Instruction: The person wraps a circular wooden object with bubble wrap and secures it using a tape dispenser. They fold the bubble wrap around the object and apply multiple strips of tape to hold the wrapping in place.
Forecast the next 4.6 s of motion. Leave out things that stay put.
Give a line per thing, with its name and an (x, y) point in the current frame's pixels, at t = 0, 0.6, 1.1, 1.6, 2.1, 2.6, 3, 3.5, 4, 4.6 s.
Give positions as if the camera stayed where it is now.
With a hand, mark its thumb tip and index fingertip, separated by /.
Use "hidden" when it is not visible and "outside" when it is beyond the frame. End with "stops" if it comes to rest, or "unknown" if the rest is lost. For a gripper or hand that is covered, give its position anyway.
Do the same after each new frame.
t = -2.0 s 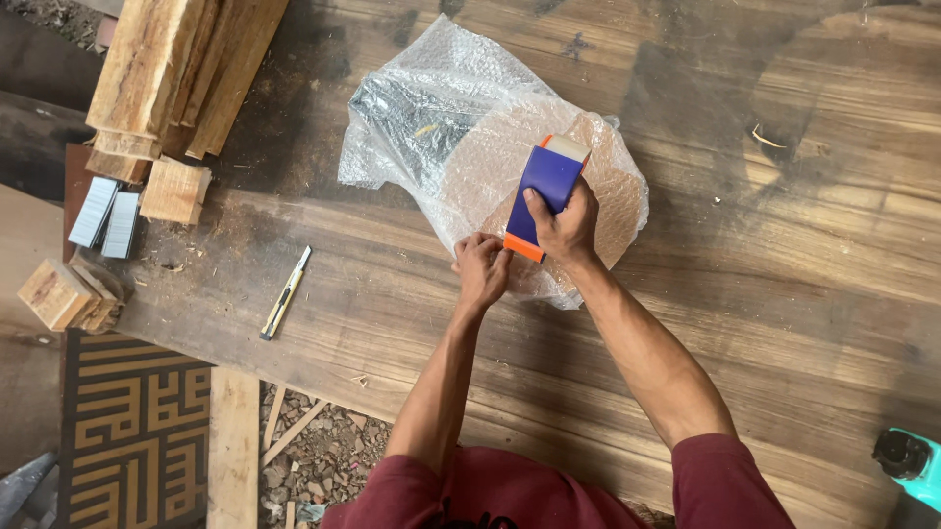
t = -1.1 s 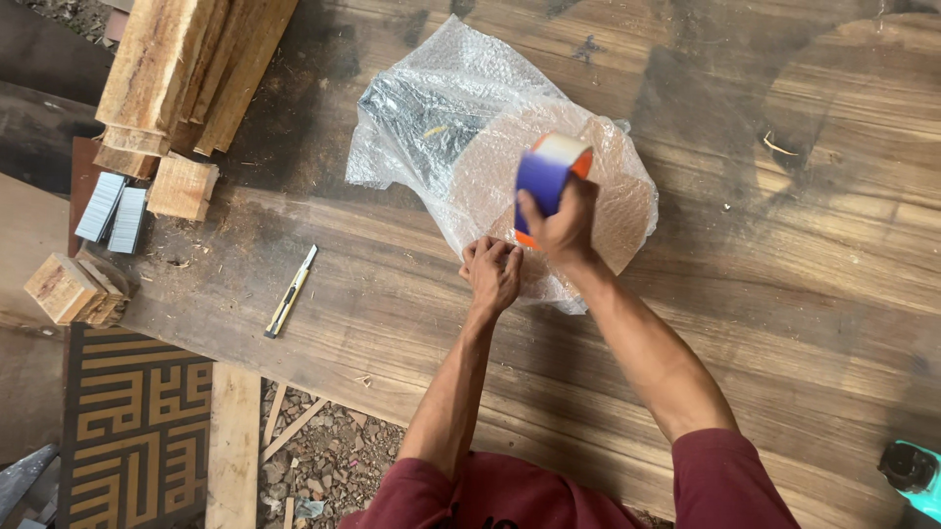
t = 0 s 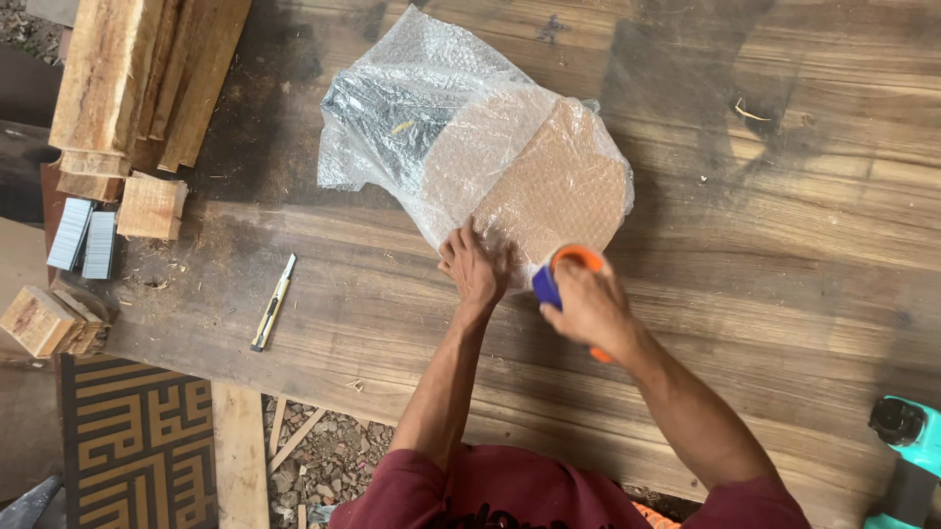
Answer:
round wooden object in bubble wrap: (512, 176) (512, 173) (505, 175) (505, 172) (522, 156) (514, 163) stops
blue and orange tape dispenser: (573, 287) (536, 341) (546, 351) (546, 351) (546, 351) (544, 346) (522, 305) (511, 268) (516, 223) (498, 253)
left hand: (506, 240)/(488, 234) (538, 235)/(497, 195) (506, 262)/(431, 257) (505, 268)/(445, 255) (464, 237)/(421, 205) (483, 303)/(460, 285) (491, 351)/(516, 320) (500, 322)/(510, 317) (490, 328)/(501, 326) (484, 282)/(495, 279)
right hand: (547, 303)/(561, 275) (520, 372)/(525, 344) (554, 213)/(592, 163) (564, 211)/(602, 167) (544, 260)/(592, 223) (525, 371)/(529, 355) (498, 296)/(514, 305) (499, 239)/(512, 248) (500, 203)/(514, 207) (483, 267)/(508, 249)

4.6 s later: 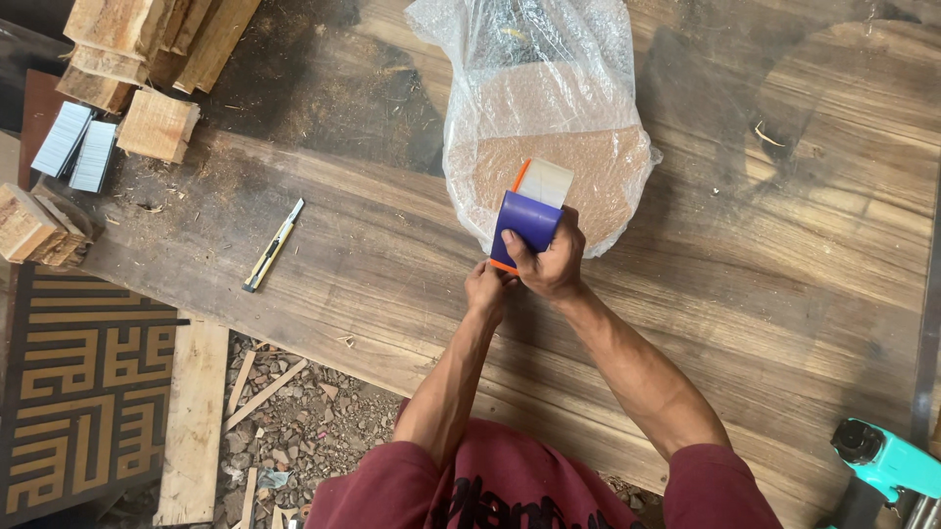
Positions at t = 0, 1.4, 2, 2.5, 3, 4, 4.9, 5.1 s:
blue and orange tape dispenser: (529, 217) (555, 158) (554, 141) (556, 132) (561, 108) (554, 97) (614, 239) (590, 258)
left hand: (492, 259)/(502, 258) (509, 221)/(512, 219) (511, 210)/(509, 220) (512, 213)/(513, 222) (516, 212)/(510, 223) (526, 183)/(529, 183) (527, 198)/(522, 179) (528, 200)/(522, 171)
right hand: (512, 229)/(539, 216) (550, 133)/(561, 149) (543, 101)/(553, 122) (551, 94)/(560, 117) (535, 103)/(561, 106) (502, 122)/(541, 127) (580, 250)/(598, 234) (561, 280)/(579, 260)

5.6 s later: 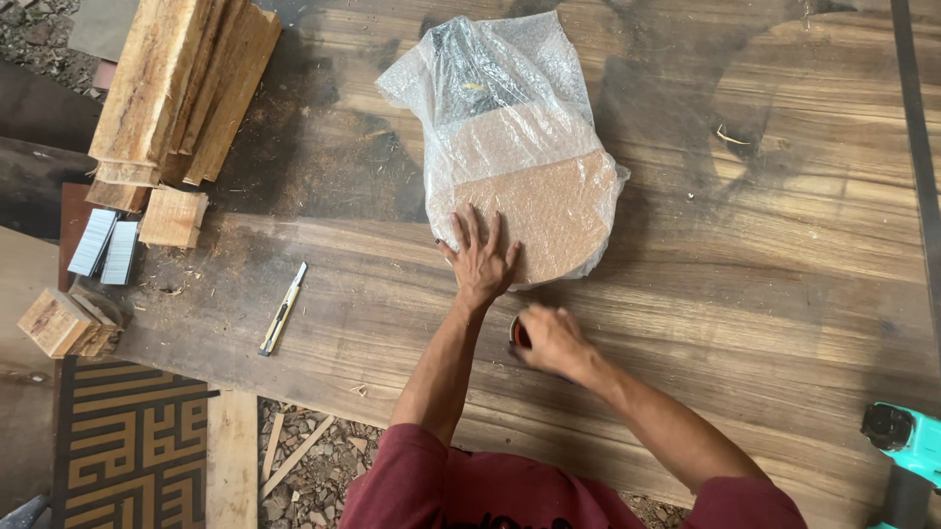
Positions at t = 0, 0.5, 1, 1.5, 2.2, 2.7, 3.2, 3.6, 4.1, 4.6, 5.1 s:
round wooden object in bubble wrap: (515, 176) (513, 176) (520, 174) (522, 172) (563, 170) (568, 163) (563, 164) (537, 156) (537, 159) (525, 154) (534, 171)
blue and orange tape dispenser: (532, 336) (548, 348) stops
left hand: (516, 240)/(497, 214) (500, 246)/(482, 214) (507, 244)/(462, 208) (505, 261)/(435, 246) (500, 230)/(450, 183) (503, 228)/(453, 202) (519, 254)/(462, 231) (478, 236)/(431, 208) (508, 239)/(454, 244) (507, 245)/(449, 244) (480, 243)/(438, 220)
right hand: (523, 354)/(526, 330) (503, 303)/(502, 235) (568, 219)/(616, 182) (585, 191)/(620, 170) (602, 252)/(630, 237) (613, 246)/(656, 228) (592, 248)/(623, 233) (553, 266)/(581, 243) (603, 185)/(627, 195) (604, 169)/(615, 193) (598, 224)/(609, 230)

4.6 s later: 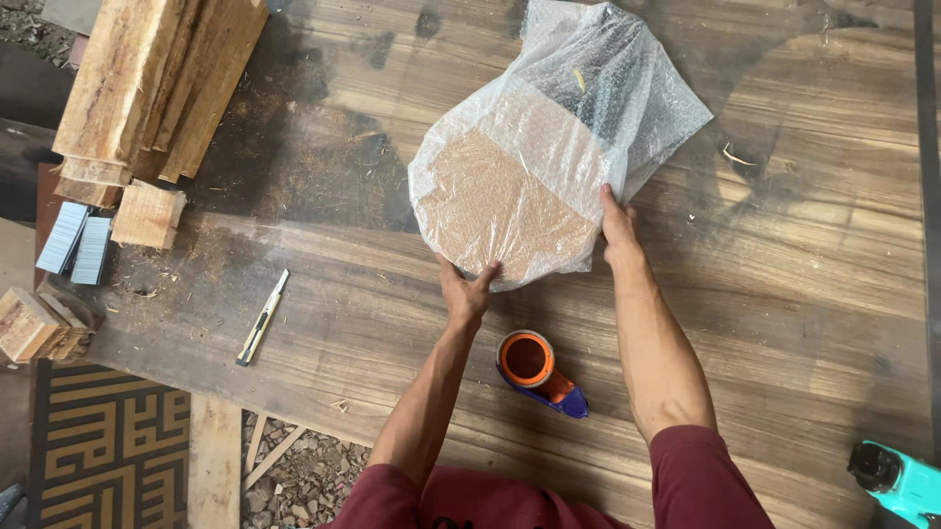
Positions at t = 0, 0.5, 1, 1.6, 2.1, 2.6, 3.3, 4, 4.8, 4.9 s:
round wooden object in bubble wrap: (522, 169) (530, 188) (530, 189) (523, 196) (523, 196) (523, 196) (523, 196) (523, 196) (531, 189) (533, 186)
blue and orange tape dispenser: (535, 370) (535, 370) (535, 370) (517, 347) (535, 305) (540, 235) (524, 244) (525, 198) (515, 175) (527, 171)
left hand: (498, 262)/(438, 256) (471, 259)/(428, 231) (432, 242)/(431, 241) (465, 318)/(458, 309) (522, 362)/(522, 338) (510, 357)/(510, 350) (512, 287)/(498, 286) (495, 297)/(503, 306) (504, 256)/(508, 261) (507, 254)/(510, 258)
right hand: (604, 184)/(614, 207) (595, 240)/(606, 245) (559, 291)/(577, 297) (497, 361)/(510, 349) (532, 275)/(539, 287) (523, 213)/(536, 215) (508, 245)/(520, 238) (513, 179)/(523, 183) (478, 193)/(511, 192) (476, 195)/(516, 192)

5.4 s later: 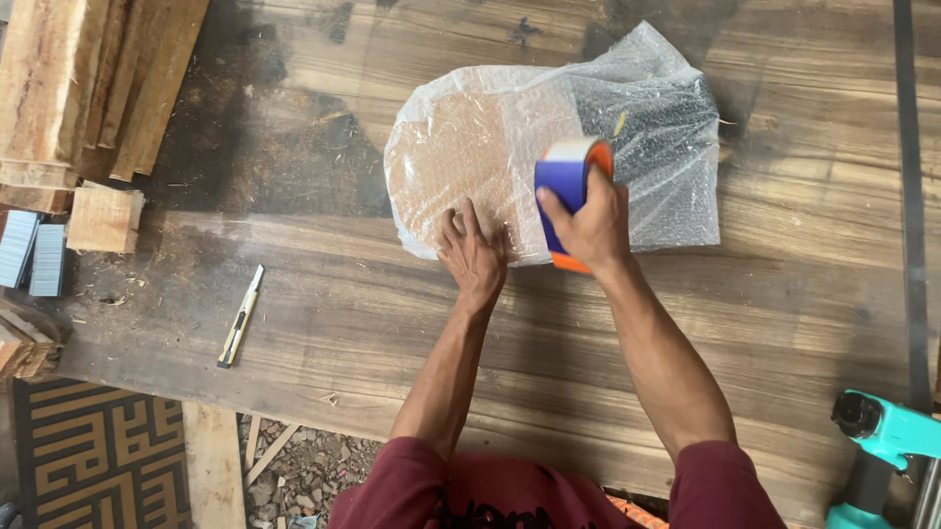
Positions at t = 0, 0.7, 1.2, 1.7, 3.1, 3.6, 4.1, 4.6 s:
round wooden object in bubble wrap: (507, 162) (514, 165) (514, 165) (507, 164) (518, 154) (528, 144) (555, 117) (525, 179)
blue and orange tape dispenser: (570, 194) (531, 349) stops
left hand: (502, 230)/(465, 200) (522, 239)/(493, 205) (523, 247)/(487, 206) (474, 218)/(420, 189) (429, 194)/(394, 193) (435, 189)/(397, 169) (443, 215)/(416, 130) (395, 229)/(417, 199)
right hand: (541, 191)/(571, 192) (502, 341)/(513, 326) (530, 284)/(542, 265) (525, 249)/(546, 257) (562, 222)/(584, 230) (559, 234)/(578, 230) (565, 190)/(573, 190) (634, 194)/(596, 206)

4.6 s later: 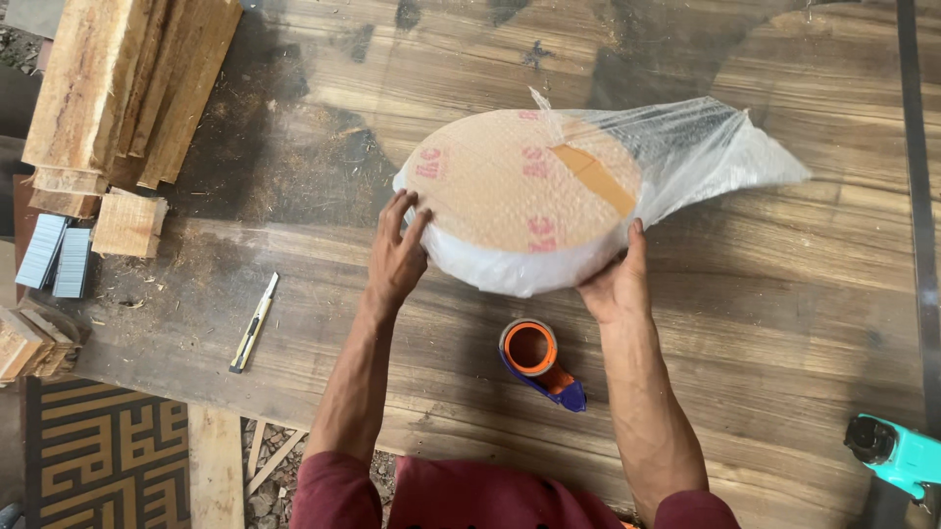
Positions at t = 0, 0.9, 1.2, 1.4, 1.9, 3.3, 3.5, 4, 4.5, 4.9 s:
round wooden object in bubble wrap: (537, 191) (510, 191) (506, 186) (506, 183) (507, 183) (508, 181) (511, 183) (508, 194) stops
blue and orange tape dispenser: (538, 360) (538, 360) (538, 360) (538, 360) (538, 360) (538, 360) (538, 360) (552, 322) (587, 299) (650, 281)
left hand: (407, 237)/(429, 208) (388, 214)/(378, 195) (497, 178)/(480, 160) (530, 171)/(515, 153) (529, 190)/(529, 190) (542, 239)/(523, 198) (519, 255)/(513, 226) (503, 315)/(504, 297) (523, 309)/(530, 312) (487, 321)/(491, 322)
right hand: (644, 207)/(605, 219) (548, 261)/(556, 257) (553, 278)/(563, 263) (551, 283)/(564, 269) (550, 278)/(562, 268) (560, 249)/(559, 247) (514, 313)/(528, 298) (517, 301)/(541, 310) (612, 269)/(608, 282) (683, 255)/(674, 269)

